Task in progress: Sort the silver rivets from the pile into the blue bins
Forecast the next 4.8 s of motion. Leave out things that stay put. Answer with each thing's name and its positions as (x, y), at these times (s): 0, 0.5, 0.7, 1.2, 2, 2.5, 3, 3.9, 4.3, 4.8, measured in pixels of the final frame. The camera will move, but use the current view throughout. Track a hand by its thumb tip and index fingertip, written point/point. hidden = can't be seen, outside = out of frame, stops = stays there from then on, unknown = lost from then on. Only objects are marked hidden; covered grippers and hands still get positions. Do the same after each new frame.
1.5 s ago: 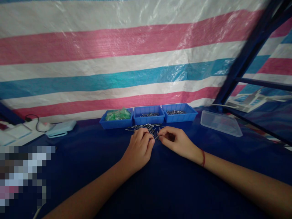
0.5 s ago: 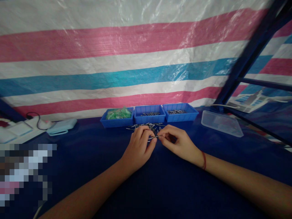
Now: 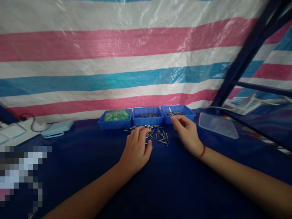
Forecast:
silver rivet: hidden hidden hidden (151, 142) (154, 138) (155, 135) hidden hidden hidden hidden
left hand: (149, 140)/(151, 131) (145, 141)/(145, 140) (146, 140)/(146, 139) (149, 142)/(148, 141) (151, 137)/(151, 137) (150, 137)/(151, 135) (150, 139)/(149, 130) (152, 140)/(152, 139) stops
right hand: (172, 117)/(172, 122) (176, 114)/(173, 124) (168, 121)/(167, 132) (157, 141)/(158, 145) (157, 141)/(155, 144) (159, 138)/(156, 138) (169, 123)/(169, 126) (156, 143)/(155, 140) (156, 145)/(156, 148) (155, 145)/(155, 148)

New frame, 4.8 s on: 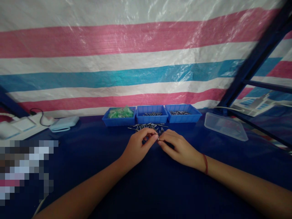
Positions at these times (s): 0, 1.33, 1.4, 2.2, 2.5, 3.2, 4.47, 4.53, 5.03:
silver rivet: hidden hidden hidden (163, 146) (157, 133) (159, 134) hidden hidden hidden
left hand: (156, 137)/(157, 136) (152, 137)/(154, 131) (152, 138)/(155, 132) (159, 144)/(160, 145) (152, 135)/(158, 133) (156, 138)/(160, 135) unknown
right hand: (160, 143)/(159, 147) (183, 110)/(184, 113) (183, 110)/(185, 112) (167, 131)/(165, 133) (162, 136)/(159, 133) (162, 135)/(161, 136) (183, 112)/(181, 111) (182, 114)/(179, 113) (178, 121)/(174, 119)

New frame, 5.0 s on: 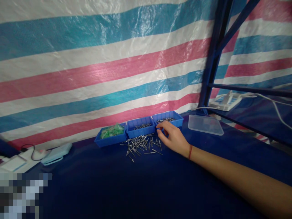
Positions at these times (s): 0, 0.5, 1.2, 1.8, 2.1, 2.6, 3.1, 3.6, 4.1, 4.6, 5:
silver rivet: (150, 153) (149, 153) (145, 149) (144, 150) (146, 146) hidden hidden hidden hidden hidden hidden
silver rivet: hidden hidden hidden hidden hidden (157, 153) (157, 153) (151, 156) (145, 150) stops
right hand: (160, 131)/(157, 130) (154, 150)/(153, 149) (146, 151)/(146, 155) (146, 152)/(146, 153) (148, 147)/(148, 146) (167, 118)/(167, 117) (157, 134)/(154, 131) (156, 140)/(153, 140) (148, 149)/(147, 150) (148, 149)/(146, 150) (148, 150)/(147, 152)

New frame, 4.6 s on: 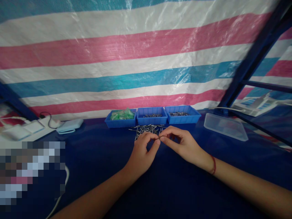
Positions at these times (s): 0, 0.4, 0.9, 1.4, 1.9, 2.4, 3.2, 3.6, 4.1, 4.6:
silver rivet: (159, 138) (158, 138) (182, 114) hidden hidden hidden hidden hidden hidden hidden
silver rivet: hidden hidden hidden hidden hidden (158, 139) (156, 139) (180, 114) hidden hidden
left hand: (158, 140)/(160, 141) (157, 140)/(157, 140) (161, 146)/(163, 136) (132, 130)/(136, 126) (136, 128)/(137, 131) (156, 140)/(157, 141) (156, 140)/(156, 138) (150, 136)/(152, 131) (144, 149)/(145, 147) (156, 144)/(157, 143)
right hand: (161, 138)/(159, 138) (161, 139)/(160, 140) (182, 112)/(181, 117) (171, 121)/(171, 130) (165, 131)/(168, 139) (160, 141)/(159, 142) (160, 142)/(159, 144) (181, 113)/(183, 119) (172, 120)/(172, 128) (158, 143)/(161, 151)

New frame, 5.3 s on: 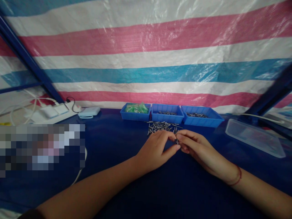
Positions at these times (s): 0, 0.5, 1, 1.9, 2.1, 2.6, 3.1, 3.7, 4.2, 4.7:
pile of silver rivets: (161, 127) (161, 127) (161, 127) (161, 127) (161, 127) (161, 127) (166, 132) (167, 134) (166, 135) (161, 134)
silver rivet: (177, 141) (175, 139) (175, 138) (204, 116) hidden hidden hidden hidden hidden hidden
left hand: (177, 147)/(177, 142) (177, 143)/(177, 147) (174, 142)/(174, 141) (160, 127)/(161, 129) (154, 126)/(155, 123) (160, 133)/(161, 132) (166, 139)/(161, 124) (168, 142)/(164, 126) (165, 139)/(166, 129) (164, 139)/(163, 131)
right hand: (176, 136)/(175, 140) (176, 138)/(173, 138) (176, 138)/(174, 138) (205, 112)/(204, 119) (204, 113)/(201, 120) (184, 129)/(186, 137) (173, 137)/(175, 127) (170, 141)/(170, 128) (168, 143)/(167, 129) (162, 135)/(160, 128)

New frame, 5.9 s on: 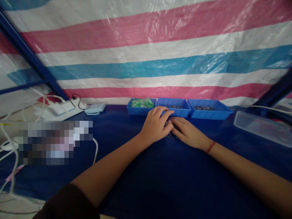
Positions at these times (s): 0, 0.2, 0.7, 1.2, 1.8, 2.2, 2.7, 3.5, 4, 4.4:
left hand: (169, 123)/(173, 113) (163, 114)/(167, 106) (162, 110)/(163, 109) (173, 126)/(174, 122) (173, 121)/(172, 121) (173, 120)/(173, 120) (172, 119)/(173, 119) (177, 132)/(179, 128) (178, 129)/(177, 129) (171, 119)/(171, 121)
right hand: (170, 128)/(167, 126) (170, 129)/(168, 126) (172, 126)/(170, 122) (176, 126)/(173, 127) (177, 123)/(175, 121) (176, 124)/(173, 124) (179, 121)/(176, 122) (209, 103)/(210, 99) (188, 114)/(186, 110) (188, 116)/(184, 114)

